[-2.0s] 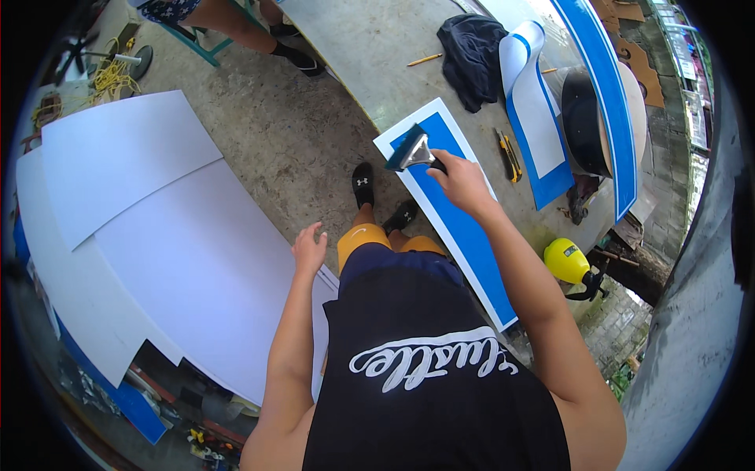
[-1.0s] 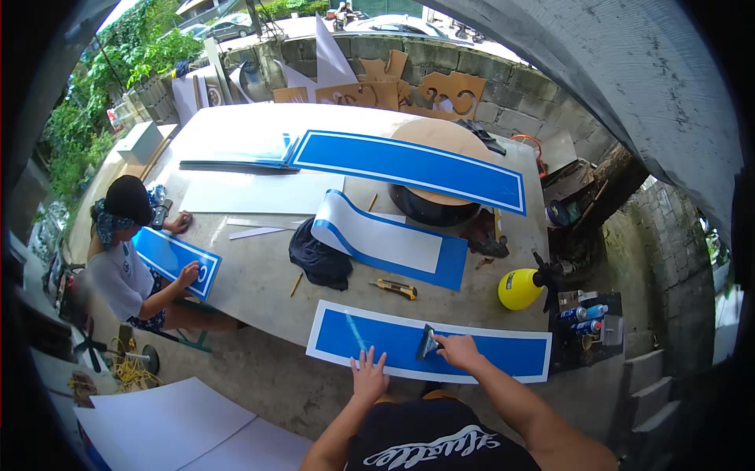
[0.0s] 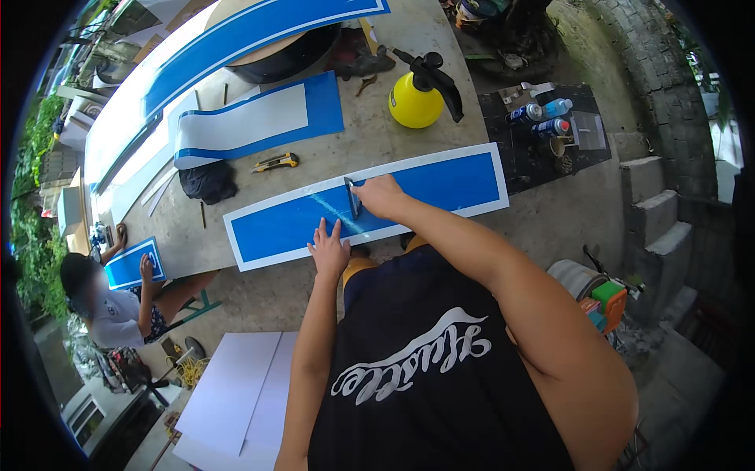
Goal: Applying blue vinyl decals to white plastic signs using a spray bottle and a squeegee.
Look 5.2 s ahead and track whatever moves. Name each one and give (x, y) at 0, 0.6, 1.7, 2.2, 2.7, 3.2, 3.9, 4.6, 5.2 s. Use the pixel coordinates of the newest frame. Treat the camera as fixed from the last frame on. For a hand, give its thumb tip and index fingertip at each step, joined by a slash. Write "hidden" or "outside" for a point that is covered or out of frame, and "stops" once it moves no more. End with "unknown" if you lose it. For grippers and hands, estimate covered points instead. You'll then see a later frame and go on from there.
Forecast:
metal squeegee with blue blade and black handle: (354, 197) (497, 171) (488, 173) (498, 169) (356, 203) (382, 200) (278, 239) (288, 238) (362, 205)
right hand: (366, 199)/(363, 195) (511, 177)/(501, 162) (508, 183)/(497, 166) (516, 181)/(505, 162) (373, 231)/(375, 200) (430, 257)/(430, 240) (421, 270)/(417, 261) (445, 288)/(444, 281) (459, 278)/(457, 274)

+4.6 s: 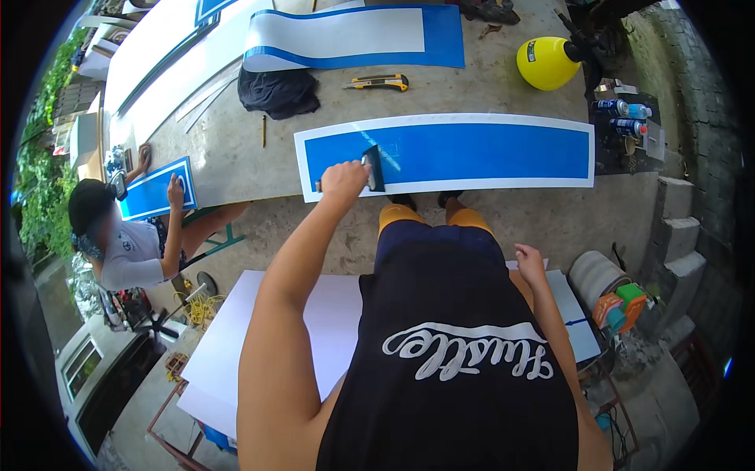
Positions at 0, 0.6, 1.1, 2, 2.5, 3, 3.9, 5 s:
metal squeegee with blue blade and black handle: (370, 170) (466, 149) (361, 152) (332, 155) (312, 167) (310, 180) (314, 160) (394, 144)
left hand: (373, 167)/(359, 175) (464, 144)/(448, 153) (359, 149)/(347, 159) (328, 151)/(317, 161) (308, 163)/(298, 176) (309, 175)/(299, 186) (310, 156)/(300, 166) (394, 169)/(399, 162)
right hand: (517, 251)/(515, 244) (531, 244)/(528, 239) (517, 255)/(514, 250) (504, 257)/(501, 253) (498, 255)/(495, 251) (499, 256)/(496, 253) (495, 254)/(492, 250) (411, 174)/(412, 152)

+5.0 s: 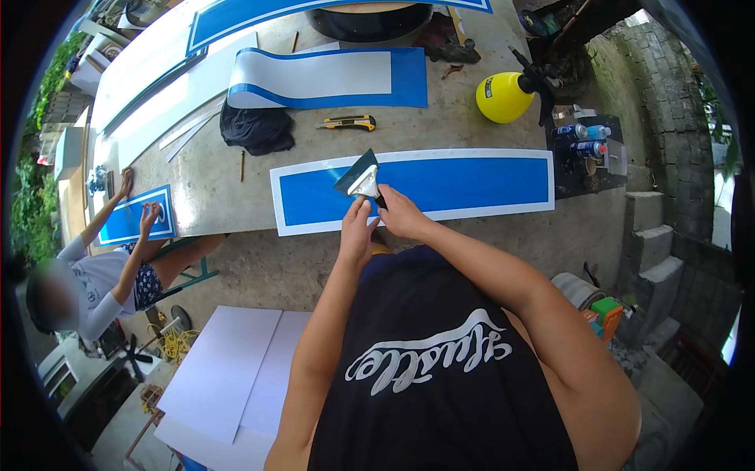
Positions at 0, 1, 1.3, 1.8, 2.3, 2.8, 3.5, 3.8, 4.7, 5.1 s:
metal squeegee with blue blade and black handle: (363, 180) (533, 183) (430, 193) (535, 175) (551, 175) (548, 185) (537, 274) (490, 231) (280, 129) (280, 128)
left hand: (363, 203)/(368, 197) (369, 254)/(367, 249) (377, 267)/(374, 261) (363, 273)/(361, 268) (353, 277)/(351, 272) (344, 265)/(343, 260) (334, 246)/(334, 242) (315, 293)/(316, 288) (316, 350)/(317, 346) (333, 342)/(335, 340)
right hand: (379, 208)/(380, 187) (538, 194)/(538, 185) (449, 198)/(446, 197) (546, 184)/(544, 175) (561, 185)/(557, 176) (556, 196)/(554, 185) (536, 280)/(536, 290) (494, 246)/(501, 244) (283, 140)/(290, 132) (281, 139)/(288, 126)

